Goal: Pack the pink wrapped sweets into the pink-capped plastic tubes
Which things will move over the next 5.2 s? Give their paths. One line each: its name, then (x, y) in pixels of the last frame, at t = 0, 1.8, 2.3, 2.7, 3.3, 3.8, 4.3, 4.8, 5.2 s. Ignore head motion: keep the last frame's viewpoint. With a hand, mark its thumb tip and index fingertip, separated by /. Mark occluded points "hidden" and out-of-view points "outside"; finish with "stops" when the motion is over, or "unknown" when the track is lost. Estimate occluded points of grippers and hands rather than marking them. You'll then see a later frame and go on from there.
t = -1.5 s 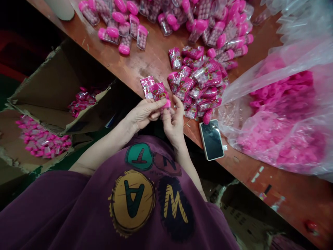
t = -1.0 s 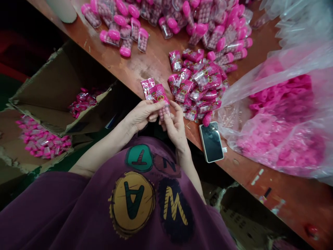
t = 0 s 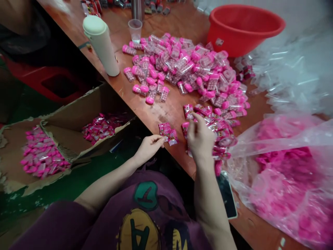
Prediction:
pink-capped clear tube of sweets: hidden hidden hidden hidden (187, 165) (187, 158) (185, 155) (184, 152) (175, 163)
pink printed wrapper sleeve: (172, 137) (171, 137) (171, 137) (171, 137) (169, 147) (173, 156) (169, 151) (168, 154) (166, 147)

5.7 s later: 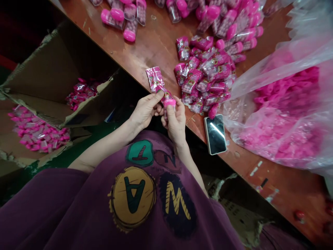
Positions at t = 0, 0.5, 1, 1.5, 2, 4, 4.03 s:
pink-capped clear tube of sweets: (170, 107) (170, 109) (168, 107) (166, 106) (167, 105) (175, 58) (175, 58)
pink printed wrapper sleeve: (163, 94) (162, 95) (162, 95) (160, 94) (162, 91) (175, 58) (175, 58)
left hand: (168, 90)/(163, 102) (170, 99)/(166, 106) (170, 101)/(165, 108) (169, 98)/(165, 107) (171, 99)/(167, 108) (161, 84)/(163, 80) (160, 83)/(163, 78)
right hand: (170, 103)/(172, 98) (170, 105)/(171, 97) (164, 109)/(170, 98) (166, 109)/(171, 98) (170, 108)/(172, 100) unknown

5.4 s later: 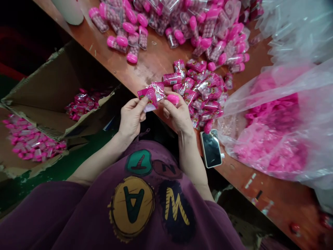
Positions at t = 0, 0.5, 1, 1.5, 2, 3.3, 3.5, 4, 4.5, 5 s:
pink-capped clear tube of sweets: (172, 102) (180, 116) (179, 124) (171, 127) (169, 126) (169, 126) (168, 124) (167, 124) (166, 122) (169, 120)
pink printed wrapper sleeve: (148, 98) (164, 119) (162, 117) (163, 115) (163, 114) (164, 116) (165, 115) (166, 118) (166, 117) (169, 118)
left hand: (150, 96)/(143, 106) (170, 114)/(161, 121) (164, 108)/(158, 117) (165, 109)/(159, 121) (169, 114)/(163, 121) (175, 121)/(168, 129) (175, 123)/(167, 129) (173, 125)/(168, 132) (171, 122)/(166, 131) (175, 126)/(169, 134)
right hand: (164, 100)/(166, 93) (171, 114)/(175, 107) (180, 121)/(175, 112) (169, 126)/(177, 119) (166, 127)/(173, 118) (167, 130)/(172, 121) (170, 128)/(169, 119) (171, 129)/(169, 117) (170, 127)/(170, 117) (173, 126)/(172, 118)

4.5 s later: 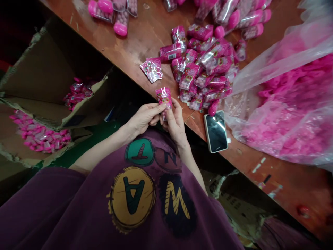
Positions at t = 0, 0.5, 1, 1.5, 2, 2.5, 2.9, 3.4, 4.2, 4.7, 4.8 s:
pink-capped clear tube of sweets: (121, 24) (121, 24) (121, 24) (121, 24) (124, 27) (141, 46) (178, 91) (162, 68) (184, 84) (185, 96) (185, 95)
pink printed wrapper sleeve: hidden hidden (153, 67) (153, 65) (150, 66) (147, 67) (154, 70) (151, 69) (160, 82) (163, 92) (163, 93)
left hand: (170, 103)/(165, 114) (174, 107)/(168, 117) (156, 82)/(158, 87) (160, 70)/(159, 72) (158, 73)/(162, 73) (154, 80)/(159, 79) (156, 85)/(161, 80) (153, 81)/(155, 78) (163, 84)/(159, 91) (168, 92)/(156, 102) (169, 92)/(157, 102)
right hand: (169, 109)/(169, 98) (172, 108)/(172, 99) (203, 72)/(224, 55) (172, 37)/(174, 46) (128, 29)/(123, 29) (138, 42)/(146, 52) (182, 83)/(177, 88) (159, 71)/(163, 68) (170, 80)/(174, 83) (170, 94)/(176, 89) (169, 93)/(175, 90)

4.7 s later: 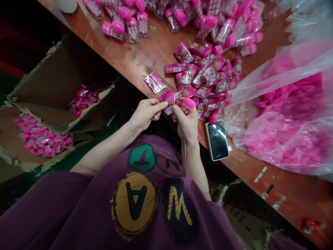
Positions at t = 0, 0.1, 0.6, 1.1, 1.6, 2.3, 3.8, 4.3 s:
pink-capped clear tube of sweets: (187, 106) (187, 105) (185, 104) (177, 110) (172, 111) (166, 113) hidden hidden
pink printed wrapper sleeve: (167, 101) (167, 103) (166, 105) (162, 101) (163, 100) (160, 96) hidden hidden
left hand: (172, 101)/(160, 111) (172, 102)/(161, 111) (169, 99)/(162, 109) (162, 92)/(157, 105) (167, 97)/(161, 106) (170, 102)/(162, 110) (173, 102)/(175, 105) (160, 90)/(163, 92)
right hand: (173, 104)/(178, 99) (172, 103)/(177, 99) (173, 100)/(177, 98) (175, 112)/(177, 103) (167, 114)/(176, 104) (169, 116)/(173, 107) (217, 75)/(234, 58) (141, 21)/(143, 15)

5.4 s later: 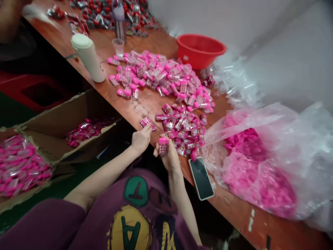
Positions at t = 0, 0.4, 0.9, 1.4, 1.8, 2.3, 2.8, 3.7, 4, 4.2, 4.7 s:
pink-capped clear tube of sweets: (163, 146) (166, 128) (161, 120) (161, 119) (161, 123) (158, 123) (169, 128) (163, 134) (163, 135) (160, 139) (158, 140)
pink printed wrapper sleeve: (148, 124) (148, 122) (149, 122) (150, 122) (145, 125) (150, 123) (157, 123) (149, 130) (149, 130) (147, 130) (145, 129)
left hand: (150, 131)/(152, 129) (155, 130)/(160, 127) (148, 115)/(147, 116) (148, 125)/(147, 114) (145, 124)/(144, 116) (148, 124)/(148, 120) (161, 124)/(158, 129) (156, 129)/(150, 134) (152, 129)/(147, 137) (147, 125)/(143, 133) (145, 123)/(140, 133)
right hand: (167, 139)/(160, 137) (157, 122)/(162, 125) (154, 116)/(158, 115) (160, 118)/(160, 115) (155, 121)/(158, 119) (159, 124)/(156, 121) (162, 125)/(164, 120) (155, 131)/(159, 127) (155, 133)/(158, 127) (159, 138)/(157, 126) (155, 139)/(160, 129)

